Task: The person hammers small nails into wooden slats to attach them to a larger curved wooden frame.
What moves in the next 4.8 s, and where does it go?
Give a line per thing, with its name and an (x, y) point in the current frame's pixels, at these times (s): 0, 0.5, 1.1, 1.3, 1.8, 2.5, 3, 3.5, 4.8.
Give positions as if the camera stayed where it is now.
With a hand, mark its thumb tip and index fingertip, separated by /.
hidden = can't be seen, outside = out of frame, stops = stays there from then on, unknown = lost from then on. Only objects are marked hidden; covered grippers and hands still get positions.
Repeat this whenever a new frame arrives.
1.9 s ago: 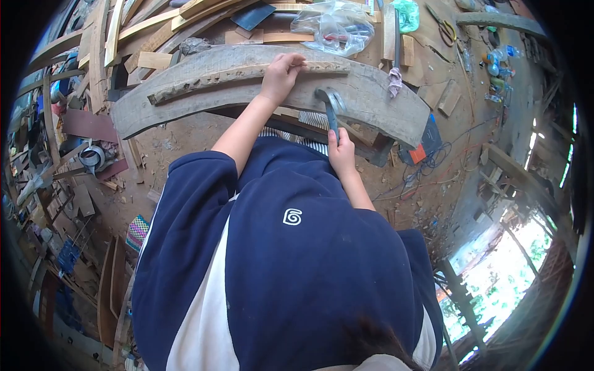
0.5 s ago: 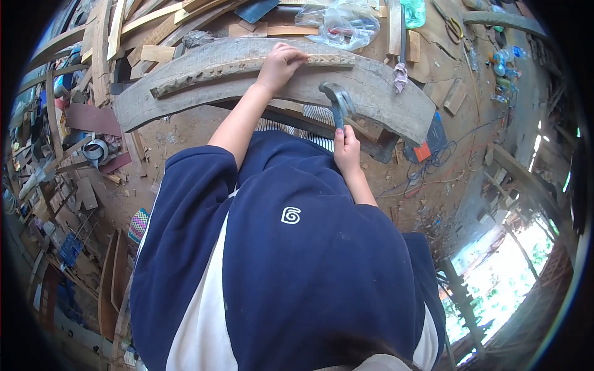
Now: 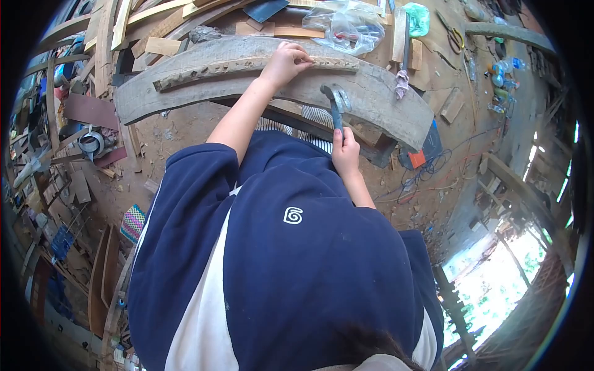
claw hammer with blue handle: (336, 109) (339, 106) (340, 96) (329, 83) (334, 85) (336, 86) (329, 88) (328, 92) (323, 85)
left hand: (310, 66)/(309, 62) (309, 65)/(309, 61) (310, 64)/(308, 60) (310, 64)/(308, 60) (302, 58)/(308, 38) (286, 39)/(293, 34) (286, 40)/(295, 39) (288, 39)/(290, 40) (263, 69)/(266, 55)
right hand: (336, 129)/(337, 134) (336, 129)/(337, 132) (339, 120)/(339, 124) (331, 108)/(333, 111) (330, 110)/(333, 112) (330, 113)/(331, 114) (328, 112)/(330, 115) (327, 116)/(329, 117) (324, 108)/(326, 114)

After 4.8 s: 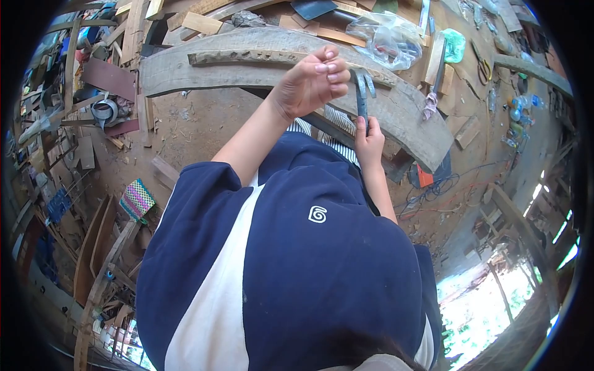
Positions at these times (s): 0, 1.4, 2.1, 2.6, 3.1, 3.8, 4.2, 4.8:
claw hammer with blue handle: (362, 95) (383, 99) (375, 99) (382, 96) (383, 95) (381, 95) (386, 96) (379, 96)
left hand: (325, 69)/(328, 56) (285, 26)/(280, 25) (282, 27)/(278, 26) (282, 27)/(278, 26) (281, 27)/(278, 27) (280, 27)/(278, 27) (282, 27)/(278, 27) (290, 29)/(279, 25)
right hand: (359, 117)/(359, 122) (368, 122)/(365, 126) (364, 121)/(364, 125) (376, 117)/(373, 127) stops

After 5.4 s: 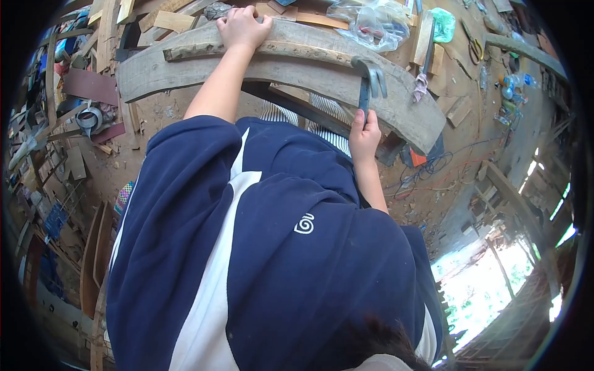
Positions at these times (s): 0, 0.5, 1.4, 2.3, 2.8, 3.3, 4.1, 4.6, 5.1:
claw hammer with blue handle: (367, 86) (369, 86) (389, 86) (395, 94) (381, 88) (375, 85) (349, 82) (336, 78) (335, 80)
right hand: (358, 111)/(357, 115) (363, 110)/(361, 119) (380, 110)/(374, 120) (384, 115)/(376, 125) (372, 113)/(366, 124) (365, 111)/(359, 120) (348, 108)/(347, 115) (335, 107)/(336, 108) (334, 107)/(335, 108)

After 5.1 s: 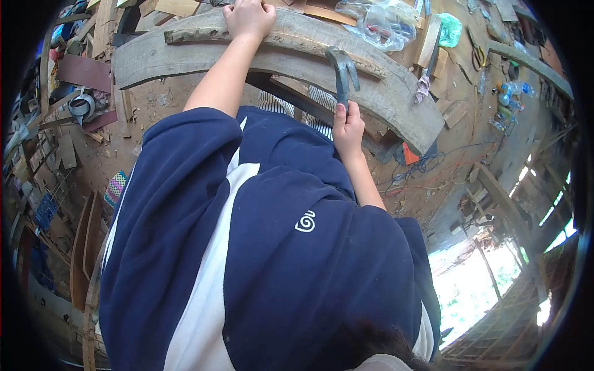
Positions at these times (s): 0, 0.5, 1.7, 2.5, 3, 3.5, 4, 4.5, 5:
claw hammer with blue handle: (342, 76) (340, 77) (344, 78) (347, 79) (336, 78) (343, 78) (344, 91) (357, 93) (372, 99)
left hand: (268, 4)/(261, 5) (313, 18)/(300, 9) (320, 23)/(309, 16) stops
right hand: (339, 104)/(340, 105) (336, 100)/(341, 107) (340, 103)/(344, 103) (341, 103)/(344, 105) (338, 105)/(342, 107) (342, 104)/(344, 104) (344, 114)/(345, 116) (352, 118)/(351, 120) (361, 122)/(356, 126)

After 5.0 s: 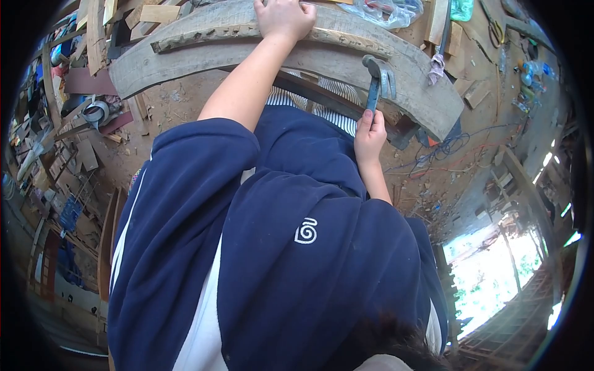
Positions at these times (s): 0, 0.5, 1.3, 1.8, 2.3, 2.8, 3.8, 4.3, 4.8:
claw hammer with blue handle: (377, 83) (384, 87) (429, 80) (415, 76) (408, 65) (416, 67) (387, 46) (418, 62) (406, 50)
right hand: (366, 110)/(362, 114) (374, 118)/(384, 106) (445, 92)/(444, 89) (436, 54)/(426, 73) (420, 40)/(424, 64) (460, 78)/(458, 91) (379, 26)/(395, 44) (475, 73)/(470, 85) (402, 41)/(414, 59)

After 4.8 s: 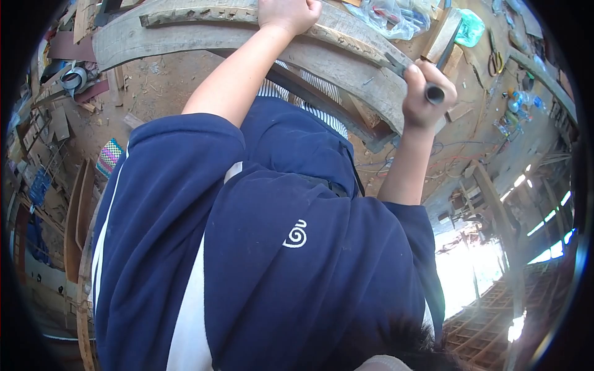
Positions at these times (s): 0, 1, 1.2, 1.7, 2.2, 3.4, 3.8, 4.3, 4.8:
claw hammer with blue handle: (408, 72) (394, 65) (394, 62) (409, 71) (392, 79) (405, 86) (361, 55) (353, 52) (381, 77)
right hand: (407, 63)/(413, 83) (441, 80)/(438, 90) (448, 80)/(446, 90) (471, 104)/(464, 112) (420, 71)/(413, 82) (450, 94)/(445, 107) (349, 43)/(364, 61) (366, 46)/(376, 63) (427, 85)/(424, 99)

